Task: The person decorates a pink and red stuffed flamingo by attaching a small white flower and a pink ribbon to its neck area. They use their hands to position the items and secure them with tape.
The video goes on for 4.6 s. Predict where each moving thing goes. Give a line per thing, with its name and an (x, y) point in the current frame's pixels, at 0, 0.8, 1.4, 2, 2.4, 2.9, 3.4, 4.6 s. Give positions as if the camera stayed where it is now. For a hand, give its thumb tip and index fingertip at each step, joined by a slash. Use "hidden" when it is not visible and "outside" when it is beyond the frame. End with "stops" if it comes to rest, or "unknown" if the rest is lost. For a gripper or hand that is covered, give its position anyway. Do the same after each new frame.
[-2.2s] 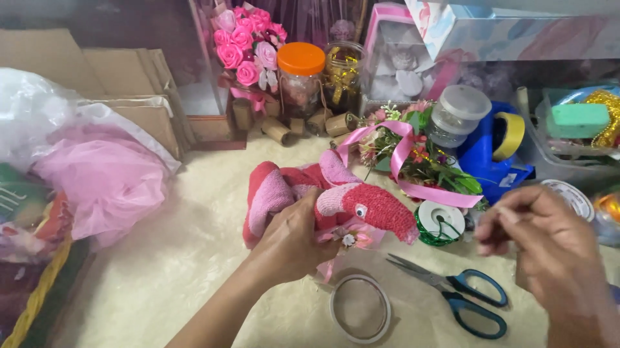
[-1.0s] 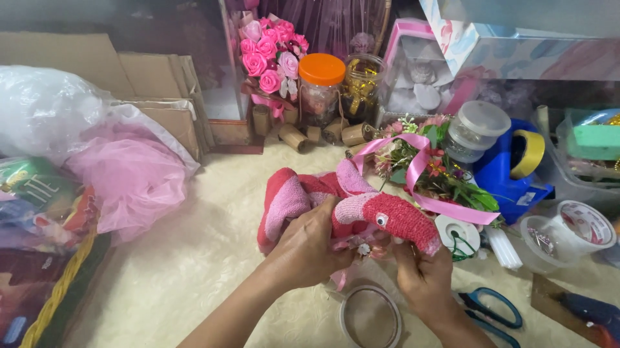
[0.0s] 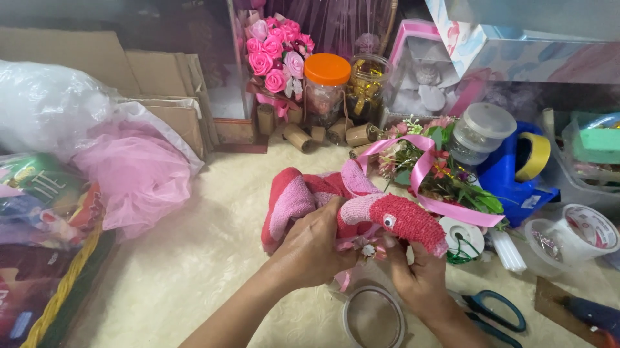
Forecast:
left hand: (357, 255)/(348, 215) (354, 253)/(344, 217) (354, 253)/(344, 207) (353, 255)/(345, 210) (352, 253)/(337, 195) (351, 250)/(341, 203) (351, 250)/(340, 203) (348, 249)/(346, 211)
right hand: (389, 239)/(383, 226) (383, 248)/(376, 242) (385, 247)/(374, 241) (379, 242)/(371, 233) (381, 245)/(371, 237) (381, 243)/(371, 234) (380, 248)/(365, 241) (424, 254)/(400, 211)

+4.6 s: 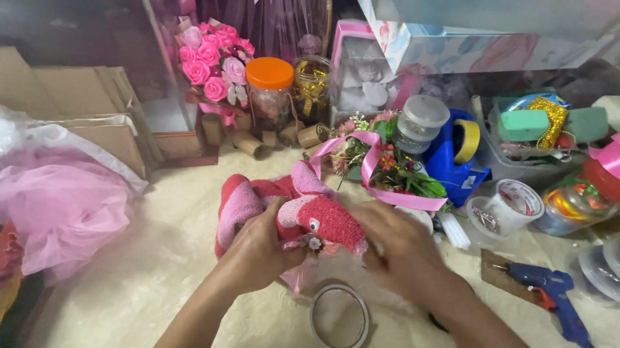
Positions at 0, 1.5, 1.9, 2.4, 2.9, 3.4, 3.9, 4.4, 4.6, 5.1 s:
pink ribbon bow with small white flower: (315, 244) (314, 244) (316, 244) (309, 258) stops
left hand: (303, 254)/(298, 215) (305, 254)/(296, 221) (318, 251)/(296, 212) (301, 258)/(297, 205) (296, 255)/(297, 205) (301, 248)/(295, 205) (304, 247)/(293, 206) (308, 246)/(293, 206) (304, 246)/(291, 207) (301, 246)/(291, 211)
right hand: (375, 247)/(348, 209) (515, 212)/(511, 209) (420, 230)/(409, 234) (339, 238)/(328, 224) (336, 238)/(322, 231) (327, 242)/(317, 233) (327, 250)/(320, 241) (328, 243)/(318, 236) (329, 240)/(317, 241) (330, 245)/(311, 238)

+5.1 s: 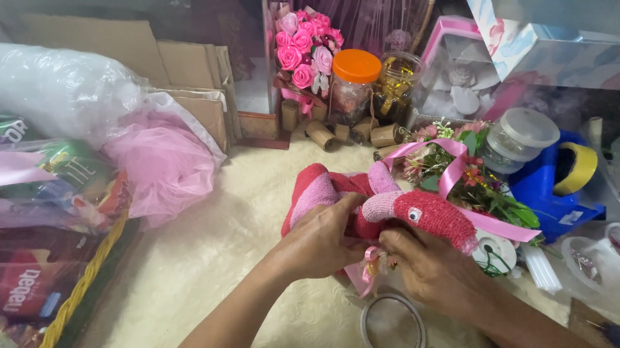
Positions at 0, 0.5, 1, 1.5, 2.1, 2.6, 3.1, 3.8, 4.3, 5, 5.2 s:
left hand: (371, 249)/(364, 211) (356, 245)/(354, 222) (361, 246)/(363, 212) (365, 245)/(363, 214) (371, 246)/(362, 212) (377, 257)/(365, 225) (365, 249)/(362, 218) (362, 248)/(363, 212) (358, 249)/(362, 212) stops
right hand: (399, 254)/(381, 243) (386, 253)/(371, 250) (379, 257)/(371, 248) (388, 259)/(377, 245) (382, 246)/(379, 240) (384, 235)/(382, 237) (394, 241)/(390, 236) (390, 245)/(384, 243) (383, 249)/(376, 246) (384, 261)/(376, 249) (385, 259)/(378, 244)

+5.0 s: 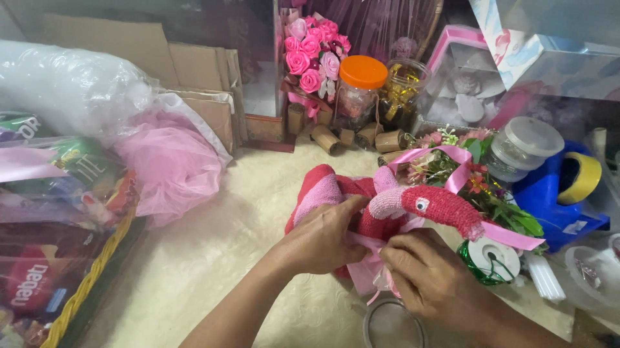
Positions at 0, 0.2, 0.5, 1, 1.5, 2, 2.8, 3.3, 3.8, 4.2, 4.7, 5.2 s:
pink ribbon bow with small white flower: (383, 274) (382, 273) (384, 274) (384, 273) (380, 275) (376, 275) (378, 273) (375, 272) (382, 274) (380, 268) (367, 269) (370, 265)
right hand: (389, 264)/(381, 252) (389, 263)/(382, 247) (393, 258)/(384, 250) (388, 261)/(385, 254) (387, 264)/(381, 261) (384, 268)/(377, 263) (394, 284)/(388, 266) (392, 280)/(383, 261) (389, 275)/(377, 249) (394, 274)/(386, 245) (390, 271)/(380, 255) (391, 273)/(377, 248)

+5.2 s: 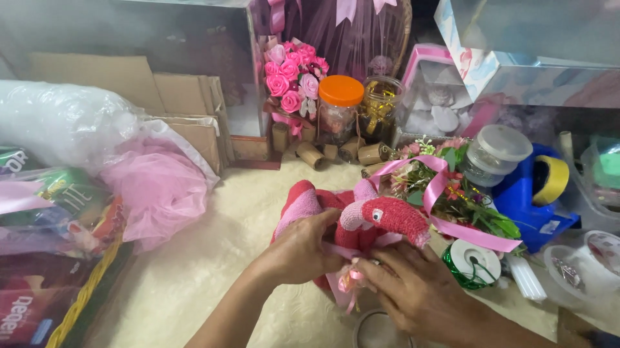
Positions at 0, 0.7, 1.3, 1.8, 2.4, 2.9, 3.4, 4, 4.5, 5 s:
pink and red towel flamingo: (339, 218) (347, 224) (342, 234) (353, 237) (345, 237) (347, 239) (342, 235) (348, 227) (345, 224) (358, 230)
pink ribbon bow with small white flower: (353, 277) (379, 271) (360, 289) (384, 289) (374, 295) (367, 300) (372, 276) (373, 268) (350, 263) (359, 280)
left hand: (343, 260)/(349, 226) (358, 275)/(352, 207) (359, 272)/(353, 230) (388, 272)/(398, 207) (408, 271)/(427, 262) (392, 273)/(412, 223) (350, 247)/(369, 204) (352, 240)/(373, 206) (346, 237)/(365, 205) (367, 279)/(390, 210)
right hand: (372, 284)/(357, 260) (429, 320)/(418, 285) (373, 317)/(375, 316) (477, 305)/(452, 279) (420, 288)/(408, 290) (421, 294)/(427, 295) (415, 278)/(402, 284) (402, 266)/(385, 274) (395, 287)/(386, 295) (389, 291)/(379, 297)

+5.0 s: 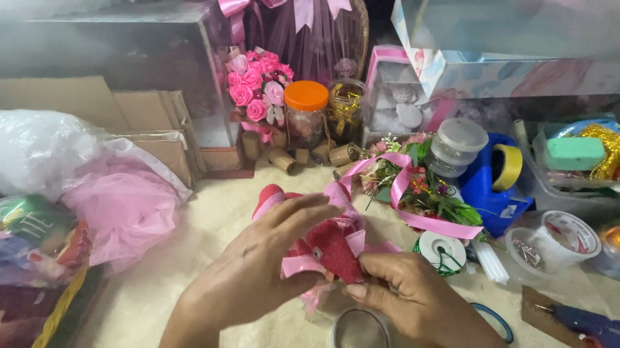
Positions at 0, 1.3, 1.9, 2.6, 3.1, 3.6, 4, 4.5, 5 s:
pink ribbon bow with small white flower: (318, 279) (317, 292) (312, 291) (313, 282) (322, 272) (334, 268) (327, 268) stops
left hand: (325, 278)/(340, 210) (319, 265)/(347, 219) (309, 273)/(336, 215) (303, 253)/(327, 210) (321, 228)/(333, 199) (337, 227)/(336, 200) (322, 228)/(344, 200) (327, 236)/(325, 229) (333, 242)/(336, 229)
right hand: (347, 287)/(340, 293) (345, 279)/(332, 291) (336, 280)/(324, 288) (336, 274)/(345, 222) (345, 255)/(349, 212) (351, 249)/(344, 218) (365, 245)/(349, 213) (370, 230)/(344, 213) (363, 263)/(356, 269)

